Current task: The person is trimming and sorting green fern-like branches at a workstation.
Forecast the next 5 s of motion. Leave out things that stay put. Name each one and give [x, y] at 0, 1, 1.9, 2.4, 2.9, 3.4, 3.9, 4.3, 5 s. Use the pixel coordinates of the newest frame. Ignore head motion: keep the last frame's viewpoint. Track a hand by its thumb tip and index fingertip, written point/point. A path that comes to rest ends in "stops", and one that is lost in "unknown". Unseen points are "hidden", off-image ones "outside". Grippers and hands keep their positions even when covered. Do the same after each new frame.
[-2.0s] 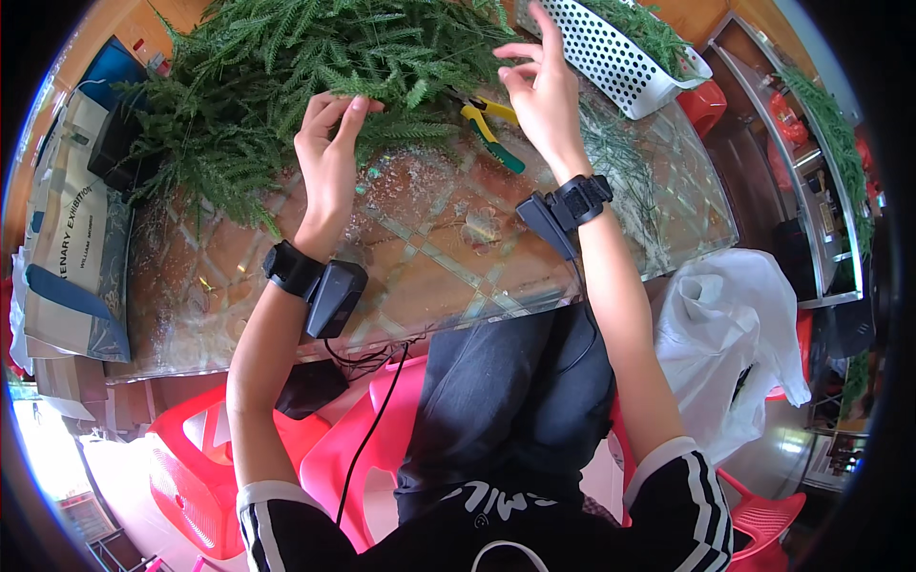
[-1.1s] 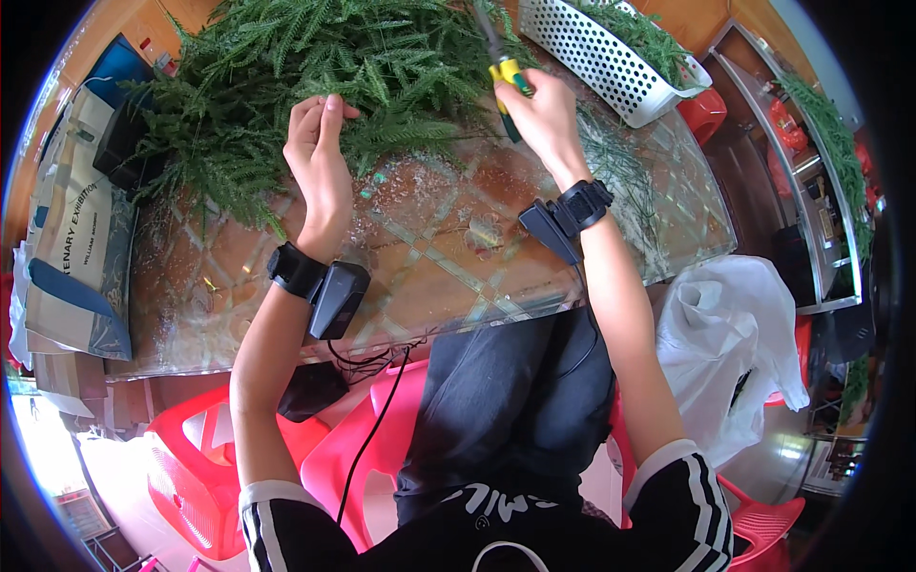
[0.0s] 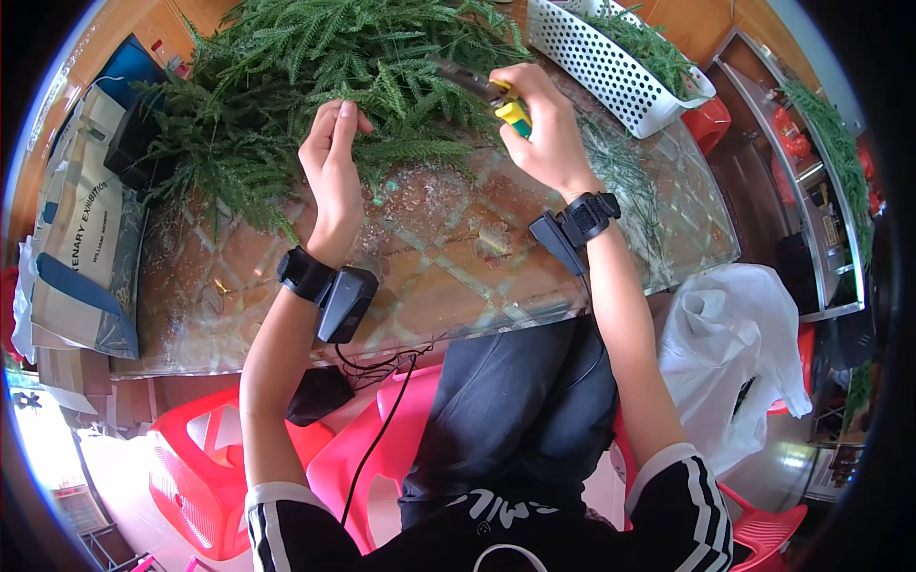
yellow and green handled pliers: [499, 99] [484, 114] [465, 134] [473, 132] [470, 132] [499, 86] [528, 141] stops
green fern sprig: [408, 146] [422, 141] [435, 159] [440, 156] [436, 146] [429, 138] [430, 136] [417, 128] [444, 138]
left hand: [348, 105]/[362, 130] [387, 127]/[387, 139] [402, 152]/[399, 143] [414, 147]/[413, 139] [416, 145]/[413, 139] [404, 134]/[395, 132] [392, 121]/[388, 132] [397, 115]/[396, 121] [422, 129]/[431, 151]
right hand: [511, 112]/[503, 78] [499, 125]/[486, 91] [490, 141]/[464, 110] [496, 137]/[474, 105] [485, 145]/[466, 115] [499, 120]/[515, 87] [500, 115]/[517, 90] [429, 116]/[424, 84] [474, 119]/[442, 102]

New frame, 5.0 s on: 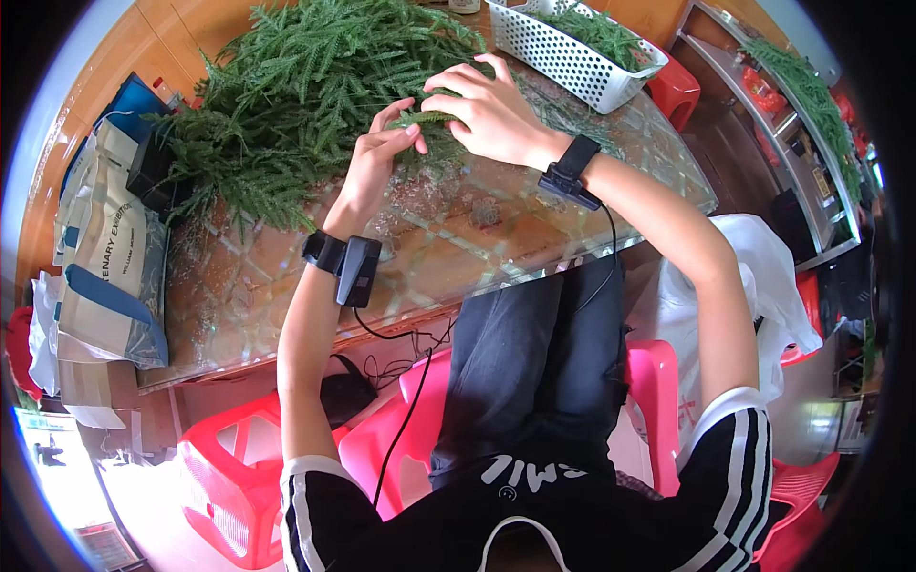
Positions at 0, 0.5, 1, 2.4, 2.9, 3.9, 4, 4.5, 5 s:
green fern sprig: [431, 134] [430, 139] [437, 121] [349, 30] [341, 26] outside outside [312, 17] hidden
left hand: [411, 129]/[421, 147] [400, 131]/[408, 147] [368, 114]/[411, 121] [393, 134]/[405, 141] [384, 126]/[399, 102] [371, 118]/[401, 105] [364, 128]/[394, 115] [379, 125]/[412, 118] [390, 130]/[425, 125]
right hand: [453, 116]/[425, 106] [451, 120]/[425, 117] [454, 98]/[451, 88] [423, 34]/[404, 11] [395, 28]/[388, 25] outside outside [401, 12]/[374, 6] [408, 72]/[393, 69]

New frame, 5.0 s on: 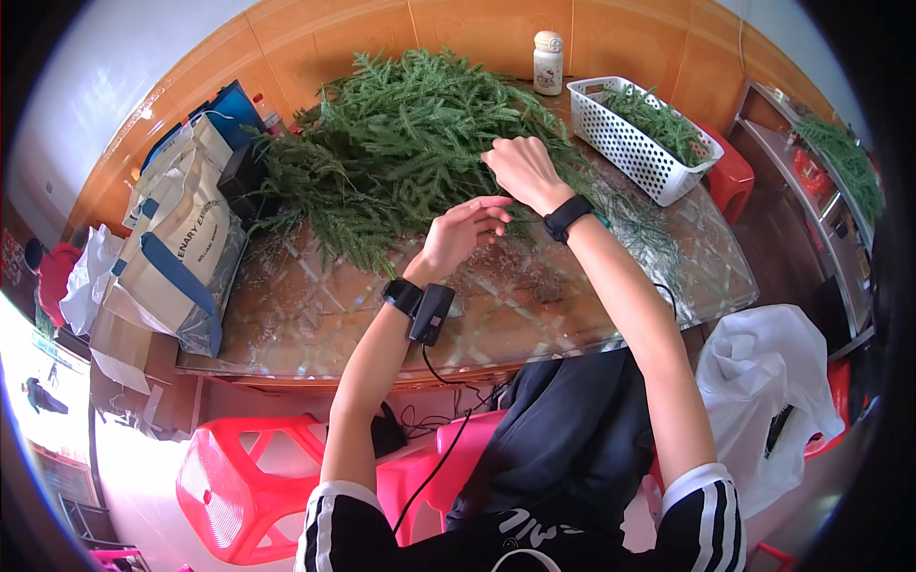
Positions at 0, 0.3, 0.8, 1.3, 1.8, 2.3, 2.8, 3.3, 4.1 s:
long green fern branch: [447, 150] [411, 139] [484, 70] [440, 76] [500, 129] [500, 139] [499, 149] [483, 170] [466, 160]
left hand: [479, 202]/[509, 202] [478, 203]/[509, 203] [482, 204]/[513, 206] [480, 204]/[511, 206] [486, 208]/[517, 209] [473, 198]/[506, 200] [468, 194]/[506, 193] [476, 192]/[471, 162] [355, 172]/[372, 187]
right hand: [499, 151]/[487, 145] [497, 145]/[470, 133] [521, 123]/[515, 112] [513, 79]/[510, 77] [561, 121]/[555, 119] [508, 37]/[508, 32] [543, 149]/[547, 147] [468, 232]/[470, 246] [558, 168]/[543, 163]

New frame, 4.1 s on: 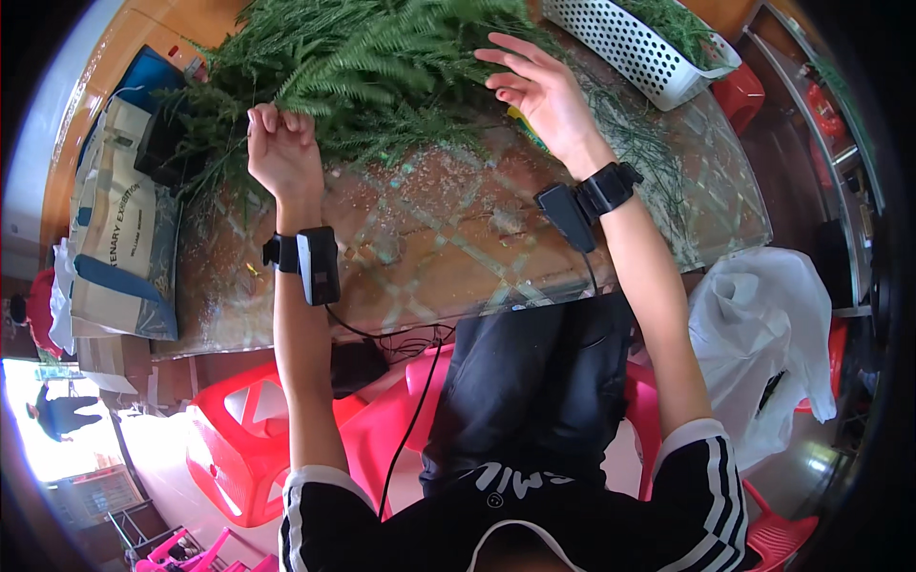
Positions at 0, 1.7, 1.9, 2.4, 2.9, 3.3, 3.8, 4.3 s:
long green fern branch: [384, 60] [424, 68] [427, 63] [432, 83] [448, 150] [450, 164] [442, 158] [446, 148]
left hand: [245, 114]/[268, 125] [301, 102]/[321, 81] [308, 102]/[327, 84] [309, 103]/[332, 95] [403, 120]/[418, 140] [430, 134]/[447, 145] [457, 149]/[439, 126] [439, 141]/[429, 114]
right hand: [513, 55]/[492, 50] [532, 75]/[517, 51] [522, 67]/[518, 47] [532, 65]/[525, 65] [477, 111]/[472, 102] [460, 119]/[459, 106] [451, 122]/[454, 110] [457, 107]/[459, 96]

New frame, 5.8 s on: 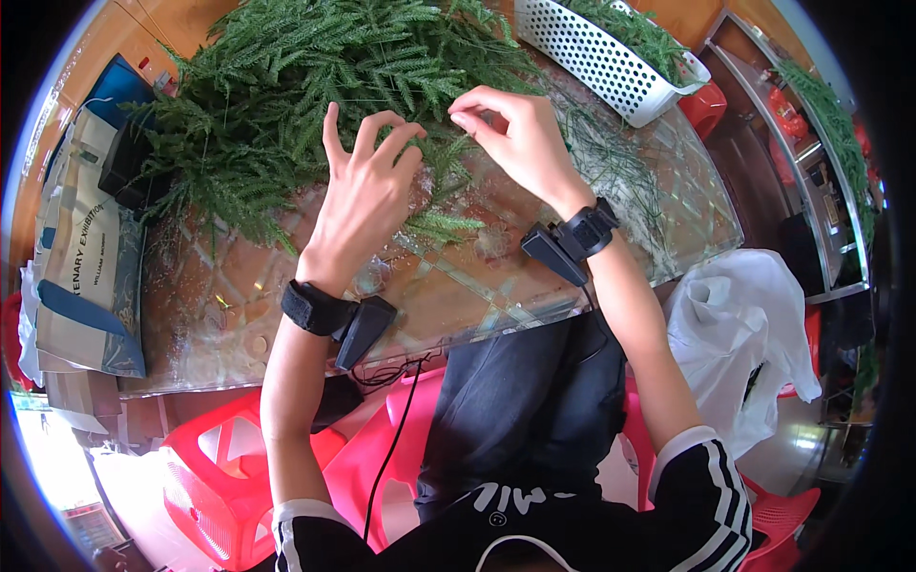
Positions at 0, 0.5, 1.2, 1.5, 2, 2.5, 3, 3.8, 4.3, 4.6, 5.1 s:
long green fern branch: [437, 189] [429, 181] [430, 171] [426, 166] [421, 180] [436, 188] [441, 189] [436, 188] [426, 194] [424, 183] [417, 172]
left hand: [405, 172]/[410, 160] [397, 162]/[401, 152] [398, 159]/[394, 159] [393, 144]/[387, 152] [386, 142]/[387, 142] [397, 151]/[414, 135] [409, 177]/[433, 137] [428, 174]/[408, 169] [413, 145]/[388, 171] [418, 145]/[398, 157] [408, 139]/[402, 178]
right hand: [455, 138]/[455, 116] [431, 165]/[429, 108] [440, 143]/[436, 116] [442, 140]/[428, 101] [444, 156]/[426, 132] [454, 146]/[433, 154] [455, 153]/[443, 148] [441, 171]/[444, 156] [431, 176]/[438, 159] [431, 171]/[437, 157] [433, 164]/[432, 154]

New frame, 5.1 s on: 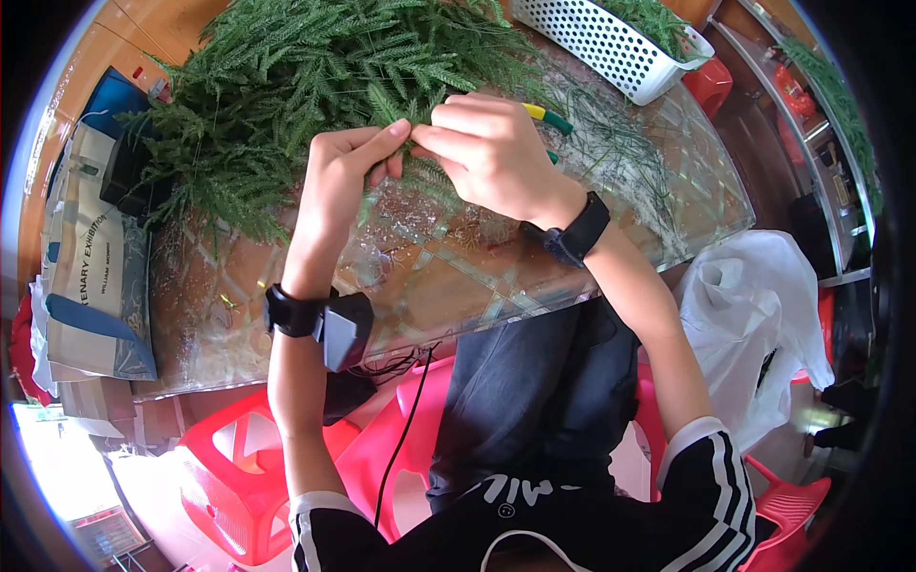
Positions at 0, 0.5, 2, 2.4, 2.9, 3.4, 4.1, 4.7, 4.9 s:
long green fern branch: [412, 160] [419, 154] [445, 179] [435, 177] [435, 186] [431, 184] [420, 180] [411, 166] [426, 155]
left hand: [401, 127]/[398, 167] [403, 126]/[398, 133] [413, 164]/[440, 127] [404, 164]/[418, 134] [402, 161]/[418, 141] [403, 167]/[421, 140] [412, 162]/[394, 152] [401, 124]/[406, 150] [419, 137]/[413, 141]
right hand: [429, 151]/[426, 141] [439, 130]/[438, 113] [448, 133]/[434, 135] [441, 147]/[425, 141] [445, 141]/[422, 143] [443, 161]/[433, 146] [431, 160]/[421, 145] [428, 147]/[423, 135] [441, 136]/[447, 123]

